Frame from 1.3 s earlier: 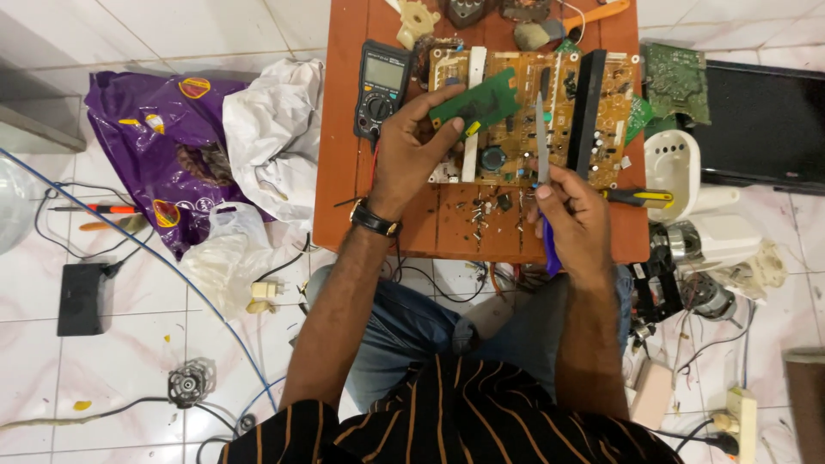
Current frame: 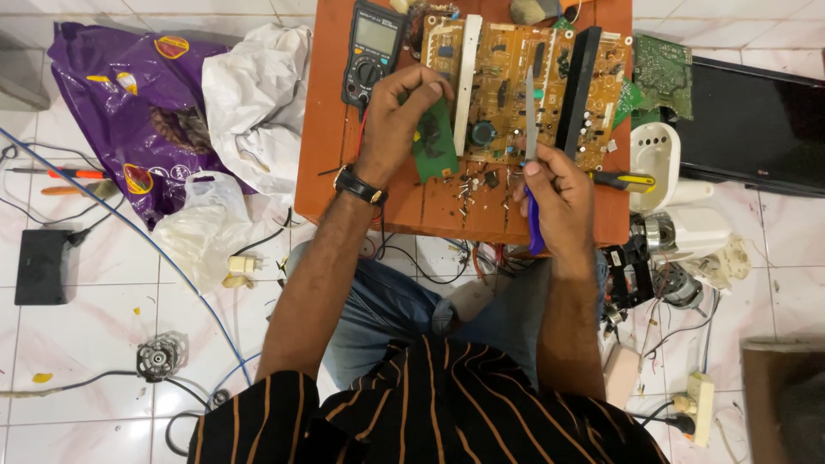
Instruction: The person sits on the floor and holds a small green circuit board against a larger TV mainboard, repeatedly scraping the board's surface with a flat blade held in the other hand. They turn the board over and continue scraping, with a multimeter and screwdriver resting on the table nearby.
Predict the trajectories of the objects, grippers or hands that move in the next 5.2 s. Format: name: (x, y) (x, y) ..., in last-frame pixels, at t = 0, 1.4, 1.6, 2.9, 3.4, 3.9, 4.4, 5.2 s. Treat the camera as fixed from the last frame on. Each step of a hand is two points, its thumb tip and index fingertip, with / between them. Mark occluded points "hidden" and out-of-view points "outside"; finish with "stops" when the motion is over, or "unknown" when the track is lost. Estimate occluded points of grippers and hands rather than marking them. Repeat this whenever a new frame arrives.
small green circuit board: (433, 139) (421, 135) (420, 136) (421, 136) (420, 134) (422, 137) (432, 140) (460, 87)
knife with purple handle: (532, 162) (530, 162) (530, 163) (533, 162) (533, 162) (532, 164) (485, 112) (529, 182)
left hand: (435, 85)/(442, 102) (383, 62)/(437, 105) (378, 63)/(436, 105) (371, 63)/(449, 109) (372, 63)/(444, 107) (378, 60)/(444, 99) (388, 55)/(464, 38) (454, 78)/(453, 83)
right hand: (529, 162)/(519, 142) (527, 164)/(519, 145) (527, 164)/(519, 145) (529, 163)/(521, 145) (529, 164)/(520, 145) (526, 164)/(518, 144) (454, 111)/(460, 94) (527, 175)/(514, 192)

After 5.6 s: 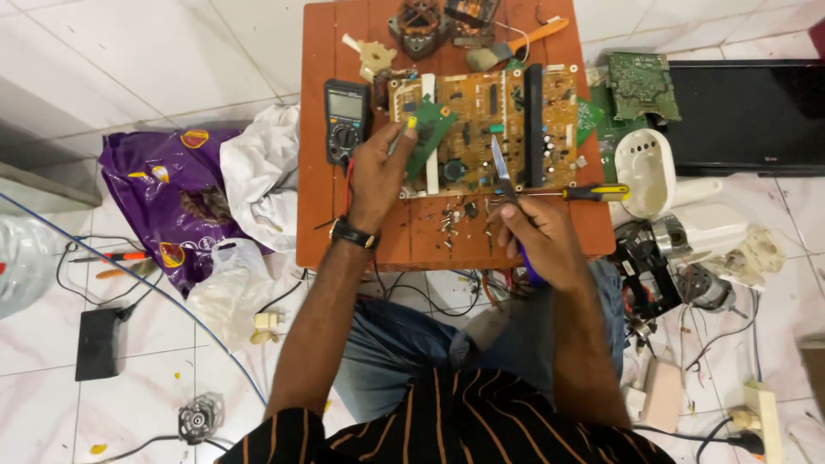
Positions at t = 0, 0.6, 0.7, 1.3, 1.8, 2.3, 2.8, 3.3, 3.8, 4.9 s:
small green circuit board: (427, 137) (427, 134) (429, 134) (435, 145) (432, 149) (431, 152) (431, 145) (424, 133) (425, 134) (424, 116)
left hand: (412, 131)/(418, 132) (409, 119)/(407, 128) (409, 121)/(409, 124) (419, 132)/(418, 129) (419, 135)/(418, 131) (422, 148)/(417, 120) (416, 146)/(414, 121) (414, 132)/(412, 106) (414, 132)/(416, 110) (412, 138)/(402, 96)
right hand: (506, 208)/(493, 220) (507, 209)/(490, 220) (507, 210)/(489, 220) (495, 202)/(485, 211) (493, 202)/(483, 210) (492, 206)/(483, 214) stops

